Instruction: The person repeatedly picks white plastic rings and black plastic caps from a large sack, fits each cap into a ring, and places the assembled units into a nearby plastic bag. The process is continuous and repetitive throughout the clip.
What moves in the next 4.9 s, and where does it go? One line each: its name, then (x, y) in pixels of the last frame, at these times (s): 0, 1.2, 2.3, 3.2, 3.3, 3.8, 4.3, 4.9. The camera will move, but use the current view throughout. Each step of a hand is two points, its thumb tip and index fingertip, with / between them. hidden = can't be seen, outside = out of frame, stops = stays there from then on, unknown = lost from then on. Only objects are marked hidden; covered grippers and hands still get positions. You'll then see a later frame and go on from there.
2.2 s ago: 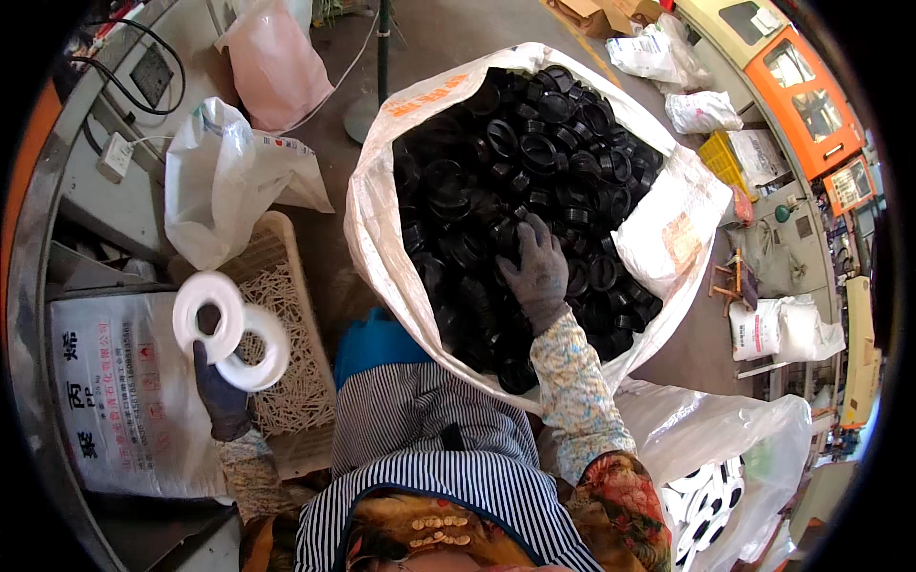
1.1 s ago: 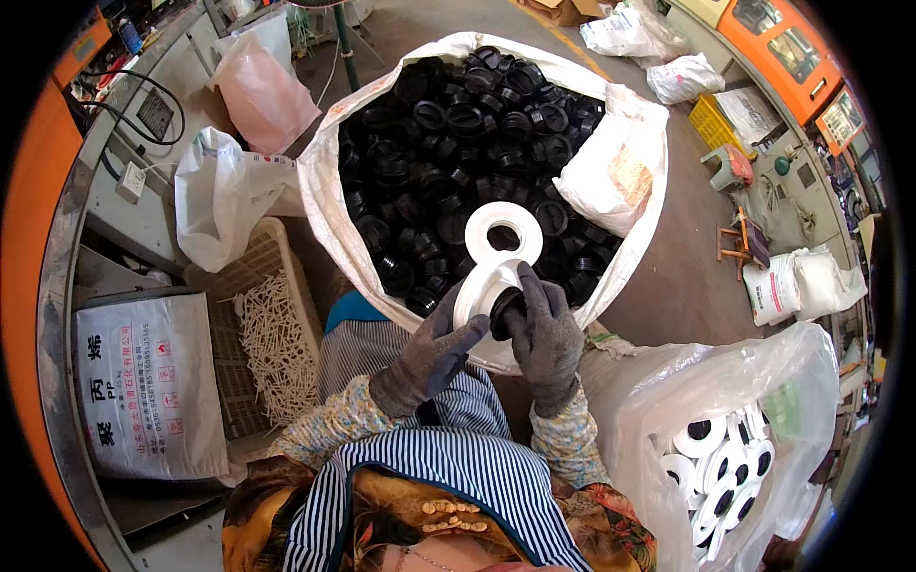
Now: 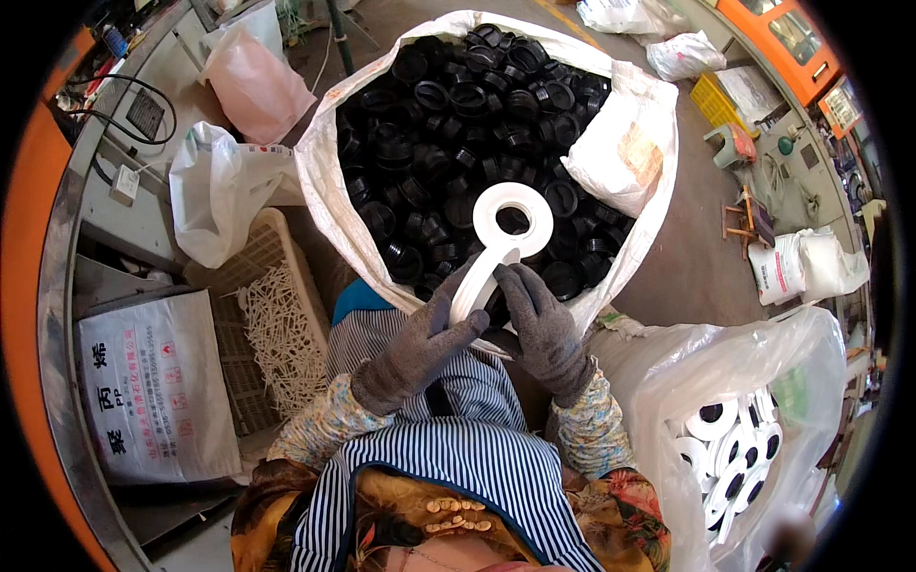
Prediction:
white plastic ring: (481, 283) (465, 287) (596, 280) hidden hidden hidden hidden hidden
white plastic ring: (512, 220) (512, 220) (512, 220) (441, 265) (456, 275) (463, 289) (474, 299) (490, 281)
black plastic cap: (498, 300) (484, 305) (587, 275) hidden hidden hidden hidden hidden
black plastic cap: hidden hidden hidden (523, 259) (481, 276) (484, 292) (487, 302) (506, 295)
left hand: (483, 329)/(499, 289) (461, 329)/(488, 302) (458, 259)/(437, 221) (432, 285)/(421, 249) (445, 289)/(442, 257) (465, 323)/(473, 277) (451, 280)/(478, 269) (475, 291)/(485, 252)
right hand: (491, 326)/(500, 264) (480, 338)/(489, 266) (592, 280)/(601, 245) (530, 264)/(537, 234) (499, 276)/(501, 241) (465, 320)/(499, 243) (473, 330)/(490, 253) (489, 323)/(513, 261)

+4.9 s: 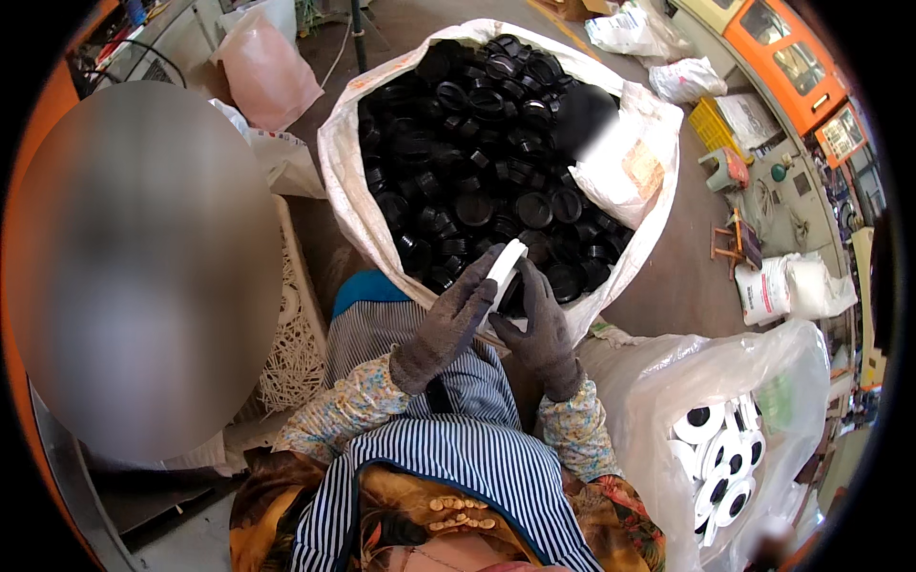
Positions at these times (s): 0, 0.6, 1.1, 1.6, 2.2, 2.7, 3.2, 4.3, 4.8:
white plastic ring: (280, 301) (280, 301) (280, 301) (278, 311) (367, 255) (487, 269) (496, 283) (522, 305) (517, 311)
black plastic cap: hidden hidden hidden hidden hidden (506, 278) (507, 296) (532, 317) (524, 322)
left hand: (490, 283)/(498, 248) (297, 321)/(298, 314) (305, 327)/(292, 322) (300, 312)/(279, 300) (335, 242)/(374, 224) (439, 253)/(480, 246) (474, 259)/(499, 258) (516, 341)/(520, 280) (503, 336)/(516, 285)
right hand: (495, 318)/(523, 259) (571, 273)/(551, 248) (471, 197)/(463, 184) (514, 215)/(514, 201) (401, 300)/(422, 264) (488, 308)/(520, 238) (491, 325)/(511, 260) (500, 335)/(529, 281) (499, 348)/(542, 289)

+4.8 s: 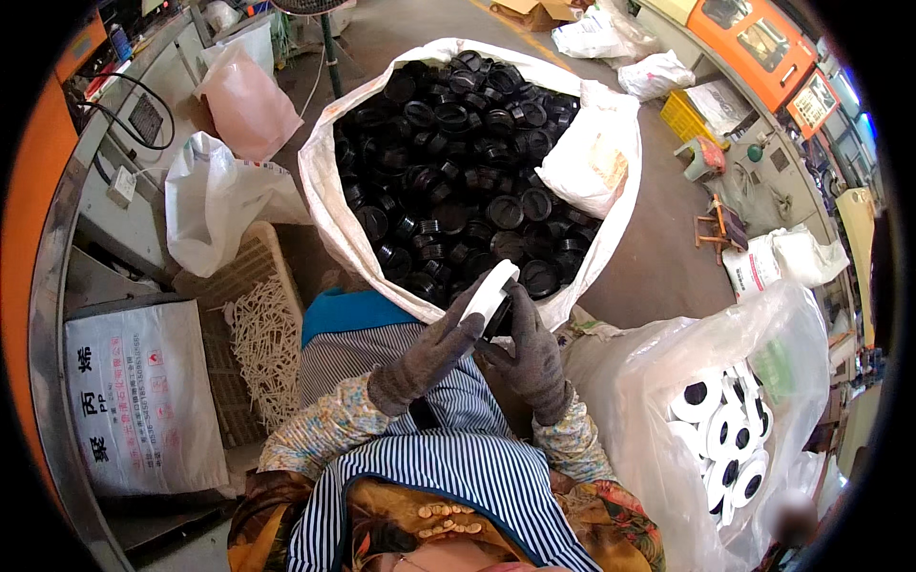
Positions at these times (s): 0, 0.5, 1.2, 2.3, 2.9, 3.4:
left hand: (477, 322)/(489, 278) (466, 326)/(478, 283) (345, 268)/(359, 261) (322, 217)/(320, 212) (351, 272)/(369, 270) (389, 256)/(388, 236)
right hand: (481, 341)/(515, 280) (484, 340)/(505, 282) (488, 298)/(481, 269) (575, 285)/(580, 267) (565, 318)/(560, 308) (586, 260)/(568, 249)

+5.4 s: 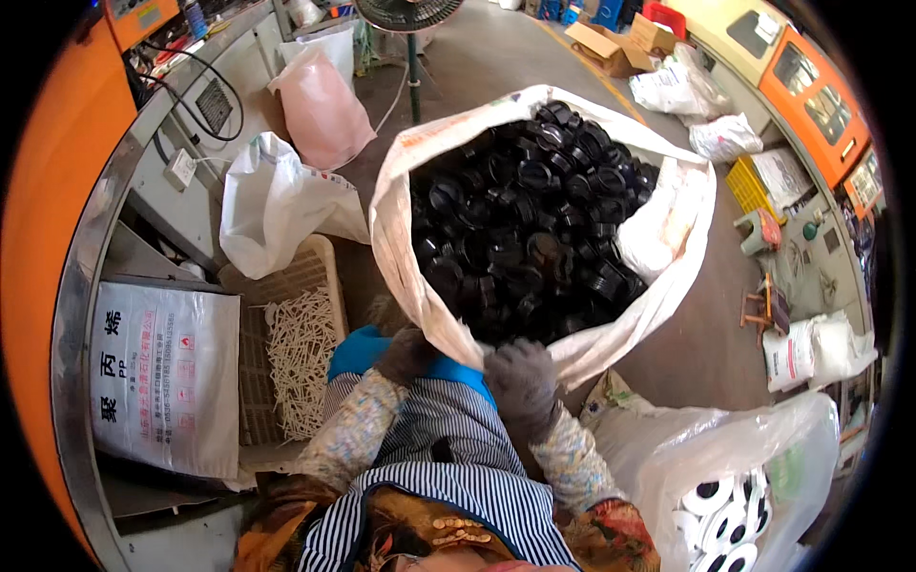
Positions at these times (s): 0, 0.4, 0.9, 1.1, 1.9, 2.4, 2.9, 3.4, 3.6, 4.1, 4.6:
large white sack of black caps: (541, 233) (532, 225) (528, 222) (516, 227) (519, 226) (513, 211) (536, 242) (548, 231) (541, 235) stops
left hand: (436, 345)/(439, 331) (390, 266)/(363, 249) (378, 182)/(394, 177) (392, 200)/(402, 193) (402, 193)/(410, 190) (388, 147)/(378, 157) (403, 153)/(395, 160) (465, 286)/(468, 256) (560, 379)/(569, 341) (544, 391)/(569, 363) (524, 418)/(555, 394)
right hand: (488, 368)/(493, 357) (489, 391)/(487, 377) (493, 128)/(483, 107) (484, 107)/(487, 104) (443, 118)/(456, 110) (444, 162)/(446, 142) (438, 392)/(425, 353) (590, 307)/(616, 283) (681, 260)/(704, 249) (699, 279)/(702, 271) (708, 256)/(714, 255)

